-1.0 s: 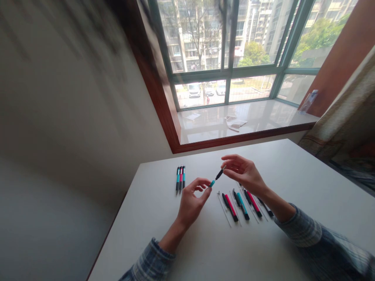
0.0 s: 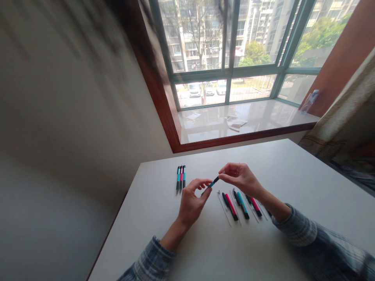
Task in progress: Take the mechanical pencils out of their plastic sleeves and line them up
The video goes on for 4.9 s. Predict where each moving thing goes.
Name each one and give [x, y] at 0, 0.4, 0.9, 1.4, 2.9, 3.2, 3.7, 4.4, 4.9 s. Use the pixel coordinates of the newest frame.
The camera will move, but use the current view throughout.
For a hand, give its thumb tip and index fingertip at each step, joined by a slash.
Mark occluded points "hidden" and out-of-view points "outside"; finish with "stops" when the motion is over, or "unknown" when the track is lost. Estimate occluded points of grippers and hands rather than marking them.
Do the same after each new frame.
left hand: [211, 188]/[213, 183] [209, 185]/[212, 180] [211, 187]/[215, 184] [208, 186]/[211, 181] [209, 188]/[213, 183] [209, 186]/[211, 183] [211, 190]/[213, 189] [192, 184]/[205, 182] [189, 178]/[202, 178]
right hand: [219, 178]/[220, 177] [221, 176]/[218, 173] [219, 175]/[233, 183] [221, 178]/[220, 178] [219, 180]/[223, 183] [219, 182]/[220, 179] [219, 185]/[225, 189] [220, 177]/[221, 186] [219, 177]/[220, 188]

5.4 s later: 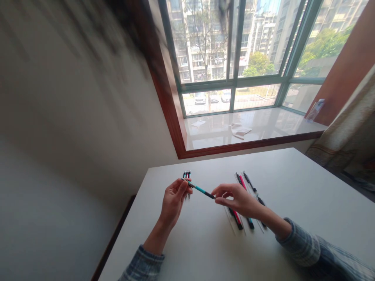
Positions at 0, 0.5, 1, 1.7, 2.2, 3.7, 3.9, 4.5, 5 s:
teal pen with black grip: [202, 190] [197, 176] [194, 181] stops
black pen grip section: [231, 212] [231, 212] [231, 212] [231, 212] [231, 212] [231, 212] [231, 212] [231, 205] [215, 185]
small silver pen tip: hidden hidden hidden hidden hidden [226, 188] [226, 185] [231, 177] [231, 176]
left hand: [189, 182]/[191, 182] [177, 180]/[179, 177] [175, 183]/[177, 180] [175, 185]/[178, 182] [176, 184]/[179, 181] [229, 208]/[229, 199] [233, 214]/[231, 198] [234, 214]/[231, 201] [216, 191]/[216, 180]
right hand: [214, 201]/[212, 198] [205, 190]/[206, 192] [195, 192]/[194, 188] [189, 196]/[188, 191] [202, 189]/[200, 186] [228, 189]/[225, 187] [230, 187]/[227, 186] [234, 179]/[231, 177] [233, 178]/[232, 174]

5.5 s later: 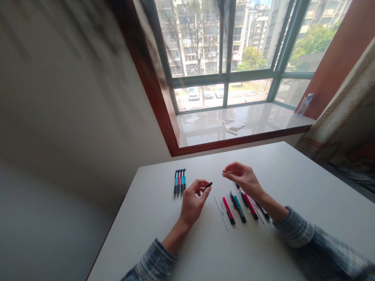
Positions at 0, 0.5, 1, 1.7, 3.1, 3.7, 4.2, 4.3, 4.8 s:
red pen barrel: [229, 211] [229, 211] [229, 211] [229, 211] [229, 211] [210, 189] [204, 185] [205, 185] [202, 183]
black pen grip section: [208, 186] [209, 188] [210, 188] [210, 188] [207, 182] [202, 182] [199, 181] [200, 181] [196, 179]
small silver pen tip: [223, 173] [217, 185] [217, 186] [217, 187] [206, 178] hidden hidden hidden hidden
left hand: [211, 187]/[210, 185] [213, 189]/[213, 188] [214, 190]/[214, 189] [214, 190]/[215, 189] [212, 187]/[207, 179] [208, 186]/[205, 178] [206, 185]/[205, 180] [206, 185]/[205, 180] [203, 183]/[201, 178]
right hand: [225, 175]/[226, 171] [219, 186]/[219, 184] [217, 185]/[217, 184] [217, 188]/[219, 190] [235, 230]/[214, 192] [212, 204]/[199, 175] [223, 197]/[225, 201] [225, 208]/[227, 213] [228, 211]/[227, 216]

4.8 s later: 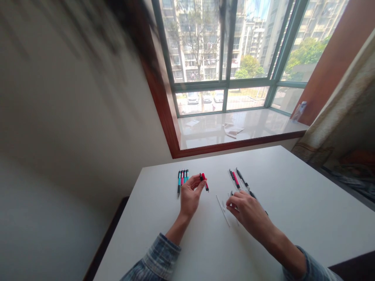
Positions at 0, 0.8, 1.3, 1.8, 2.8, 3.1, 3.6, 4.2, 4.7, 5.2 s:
red pen barrel: [205, 182] [207, 183] [209, 184] [212, 185] [207, 181] [203, 178] [205, 179] [208, 180] [212, 183] [212, 182]
black pen grip section: [201, 177] [204, 179] [206, 182] [209, 185] [205, 180] [201, 177] [202, 177] [205, 179] [210, 183] [210, 182]
thin white pen refill: [223, 212] [223, 212] [223, 212] [223, 212] [223, 212] [222, 209] [216, 226] [215, 171] [219, 166] [216, 168]
left hand: [208, 181]/[205, 176] [210, 183]/[208, 180] [211, 185]/[211, 181] [213, 188]/[214, 183] [209, 183]/[208, 178] [206, 180]/[204, 176] [207, 181]/[206, 176] [210, 183]/[209, 179] [214, 185]/[214, 181] [214, 185]/[214, 180]
right hand: [230, 206]/[229, 211] [230, 212]/[229, 216] [231, 202]/[230, 206] [219, 179]/[217, 180] [226, 206]/[223, 206] [228, 223]/[218, 227] [228, 227]/[226, 234] [219, 179]/[217, 179] [217, 172]/[218, 171] [214, 177]/[213, 176]

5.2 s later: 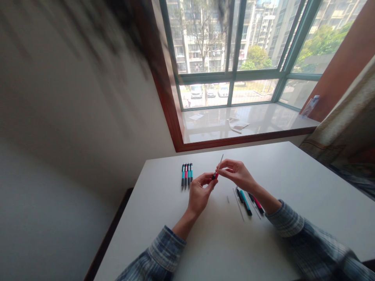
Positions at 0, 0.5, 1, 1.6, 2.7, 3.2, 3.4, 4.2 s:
black pen grip section: [214, 176] [207, 171] [210, 173] [213, 180] [215, 179] [219, 176] [229, 163] [223, 172]
thin white pen refill: [220, 162] [205, 162] [214, 163] [222, 173] [225, 172] [223, 172] [223, 172] hidden
small metal spring: [228, 199] [228, 199] [227, 196] [227, 165] [226, 170] hidden hidden hidden
left hand: [218, 180]/[218, 175] [213, 174]/[211, 170] [216, 176]/[214, 172] [217, 183]/[217, 179] [221, 182]/[221, 177] [222, 183]/[220, 176] [219, 184]/[219, 181] [220, 183]/[220, 179]
right hand: [218, 172]/[217, 170] [223, 184]/[223, 185] [228, 196]/[227, 199] [230, 165]/[230, 163] [222, 177]/[220, 173] [223, 174]/[223, 172] [234, 160]/[233, 158] [227, 169]/[225, 165]

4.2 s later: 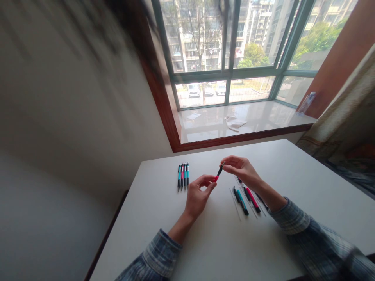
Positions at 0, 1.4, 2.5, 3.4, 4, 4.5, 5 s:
red pen barrel: [216, 180] [215, 178] [215, 177] [213, 182] [204, 175] [206, 173] [194, 172]
black pen grip section: [220, 171] [220, 170] [220, 170] [220, 177] [213, 176] [213, 176] [199, 178]
left hand: [217, 183]/[217, 179] [217, 181]/[217, 176] [216, 181]/[218, 176] [216, 183]/[218, 179] [205, 176]/[208, 176] [188, 167]/[191, 161] [176, 165]/[180, 161]
right hand: [223, 168]/[222, 164] [221, 172]/[216, 165] [221, 172]/[218, 168] [218, 173]/[224, 175] [218, 175]/[216, 174] [218, 178]/[216, 179] [201, 181]/[198, 177]

